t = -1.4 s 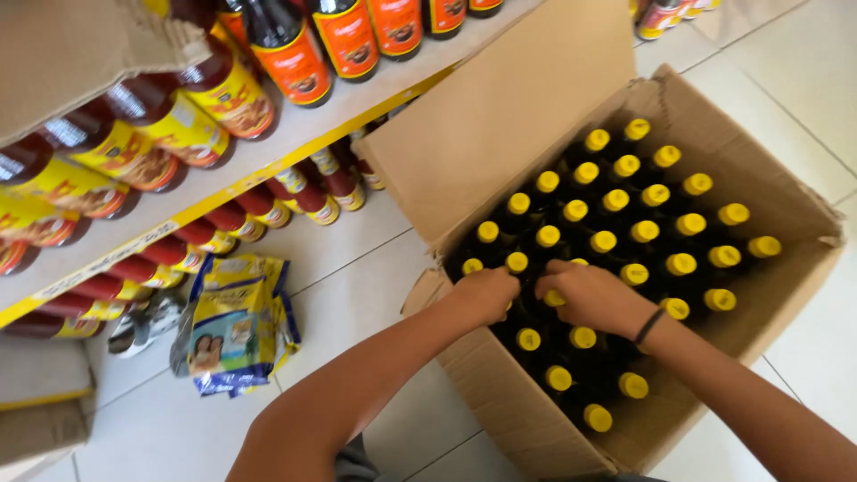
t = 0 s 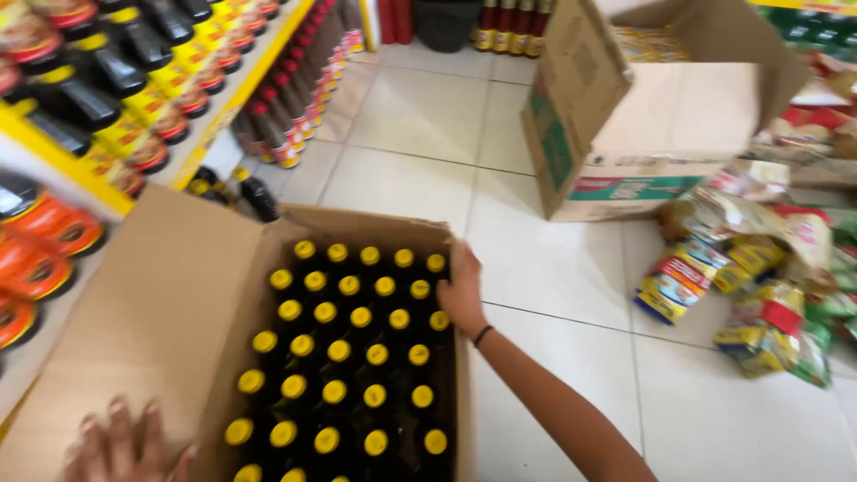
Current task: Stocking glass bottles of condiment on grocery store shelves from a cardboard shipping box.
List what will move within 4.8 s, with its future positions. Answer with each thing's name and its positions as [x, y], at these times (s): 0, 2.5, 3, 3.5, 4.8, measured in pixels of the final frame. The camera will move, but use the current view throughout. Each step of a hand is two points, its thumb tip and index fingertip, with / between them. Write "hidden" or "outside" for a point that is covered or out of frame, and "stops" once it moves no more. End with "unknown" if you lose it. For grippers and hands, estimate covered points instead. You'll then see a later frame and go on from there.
open cardboard box of bottles: [335, 355] outside stops

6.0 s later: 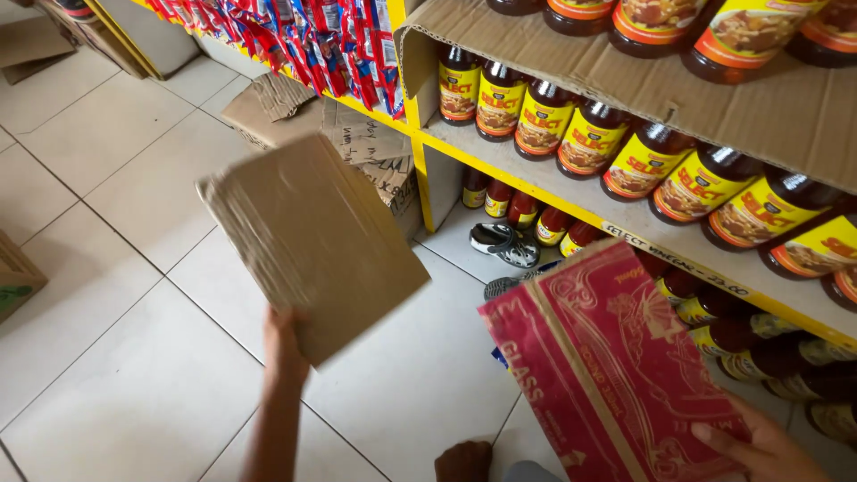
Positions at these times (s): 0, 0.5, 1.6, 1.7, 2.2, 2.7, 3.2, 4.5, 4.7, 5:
red printed cardboard sheet: [616, 368] [613, 302] outside outside outside outside outside outside stops
long creased brown cardboard piece: hidden [667, 463] outside outside outside outside outside outside stops
plain brown cardboard sheet: [315, 248] [445, 337] [766, 454] outside outside outside outside outside stops
left hand: [297, 308]/[297, 287] [450, 419]/[447, 391] outside outside outside outside outside outside/[593, 478] outside/[589, 478] outside
right hand: [689, 415]/[686, 387] [693, 372]/[671, 340] outside outside outside outside outside outside outside outside

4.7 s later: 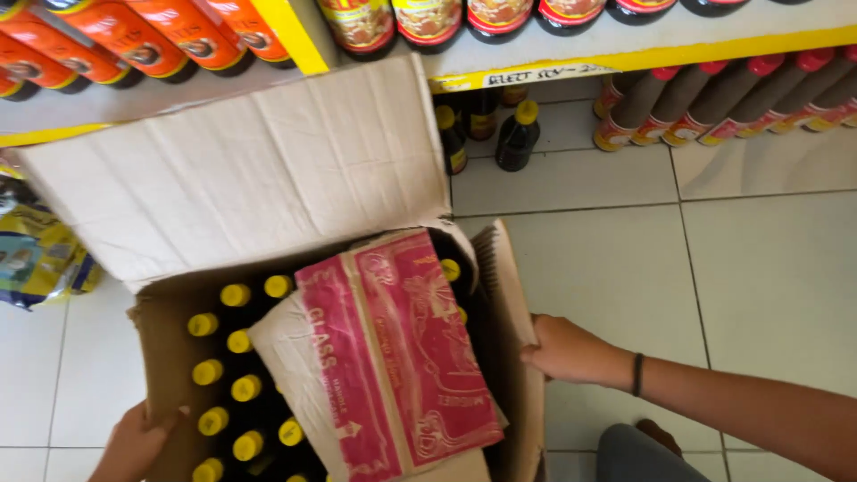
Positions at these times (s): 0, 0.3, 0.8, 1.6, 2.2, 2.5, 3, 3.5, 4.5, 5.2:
open cardboard box of bottles: [335, 361] [339, 378] [283, 463] [308, 437] [320, 441] [400, 407] [773, 378] outside outside outside
red printed cardboard sheet: [398, 355] [398, 355] [398, 355] [398, 355] [398, 355] [398, 355] [398, 355] [398, 355] outside outside
plain brown cardboard sheet: [292, 361] [292, 361] [292, 361] [292, 361] [292, 361] [292, 361] [292, 361] [292, 361] outside outside
left hand: [178, 408]/[170, 400] [152, 420]/[154, 417] [132, 329]/[149, 346] [127, 282]/[118, 266] [157, 454]/[149, 428] [212, 439]/[199, 407] [494, 391]/[483, 362] [753, 341]/[723, 303] outside outside
right hand: [522, 351]/[533, 347] [417, 263]/[397, 170] [468, 178]/[502, 140] [445, 206]/[443, 195] [519, 384]/[531, 366] [608, 388]/[596, 357] outside outside outside outside

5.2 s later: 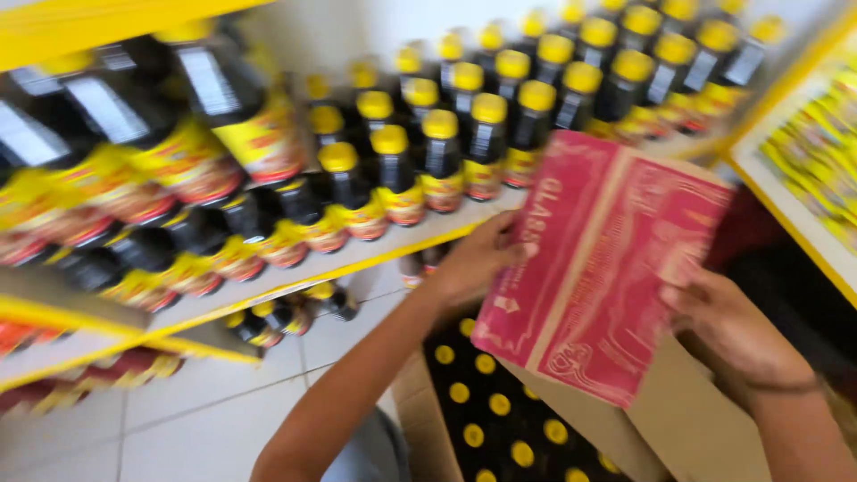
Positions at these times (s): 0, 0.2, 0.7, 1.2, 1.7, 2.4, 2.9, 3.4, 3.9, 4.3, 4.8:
red printed cardboard sheet: [603, 268] [573, 234] [483, 119] [409, 71] [413, 92] [406, 93] [370, 128] hidden hidden hidden hidden
yellow-capped soy sauce bottle: [459, 394] [459, 394] [459, 394] [459, 394] [459, 394] [459, 394] [459, 394] [453, 397] [449, 401] [459, 386] [472, 335]
left hand: [539, 246]/[535, 214] [503, 235]/[507, 219] [374, 72]/[377, 48] [360, 210]/[354, 154] [355, 176]/[356, 139] [363, 168]/[361, 130] [415, 192]/[413, 153] [452, 389]/[452, 384] [451, 389]/[455, 387] [451, 394]/[465, 370] [473, 337]/[460, 302]
right hand: [669, 287]/[654, 272] [621, 267]/[605, 252] [548, 174]/[543, 172] [462, 106]/[461, 104] [457, 124]/[452, 163] [510, 119]/[486, 92] unknown

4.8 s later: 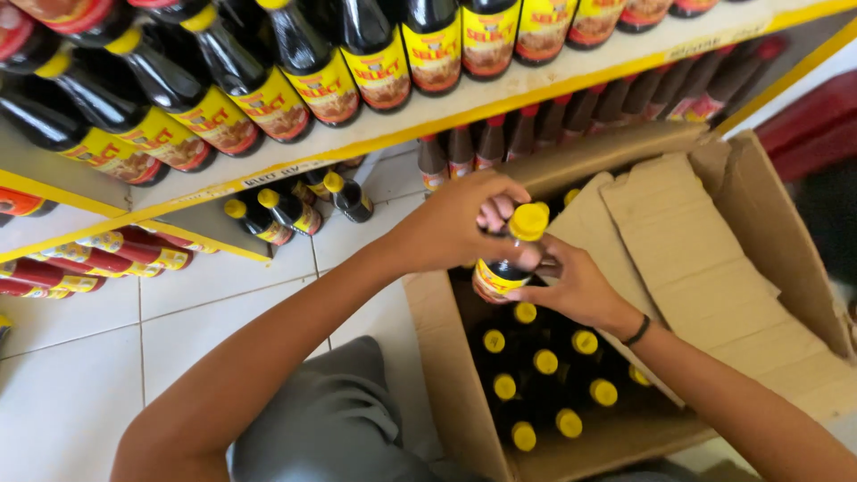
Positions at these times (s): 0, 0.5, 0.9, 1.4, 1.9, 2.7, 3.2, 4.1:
yellow-capped soy sauce bottle: [508, 260] [511, 62] outside outside outside outside outside outside
left hand: [519, 260]/[505, 220] [486, 140]/[484, 49] outside outside [380, 7]/outside [354, 46]/outside [353, 49]/outside [348, 53]/outside
right hand: [514, 296]/[516, 247] [514, 148]/[519, 87] outside outside outside outside outside outside

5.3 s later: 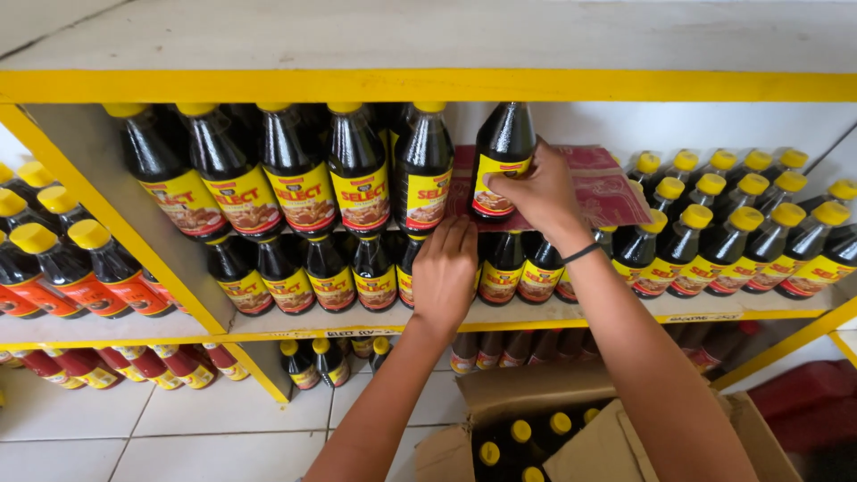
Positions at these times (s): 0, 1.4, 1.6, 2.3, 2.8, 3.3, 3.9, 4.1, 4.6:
yellow-capped soy sauce bottle: [502, 163] [472, 145] [470, 145] [469, 142] [472, 137] [472, 137] hidden hidden hidden
left hand: [466, 250]/[469, 221] [471, 257]/[474, 227] [470, 257]/[474, 228] [469, 260]/[474, 228] [469, 258]/[474, 224] [500, 263]/[510, 234] [561, 469]/[563, 464] outside outside
right hand: [491, 178]/[500, 154] [465, 129]/[465, 107] [463, 126]/[465, 109] [466, 145]/[474, 129] [482, 150]/[494, 126] [592, 245]/[580, 222] outside outside outside

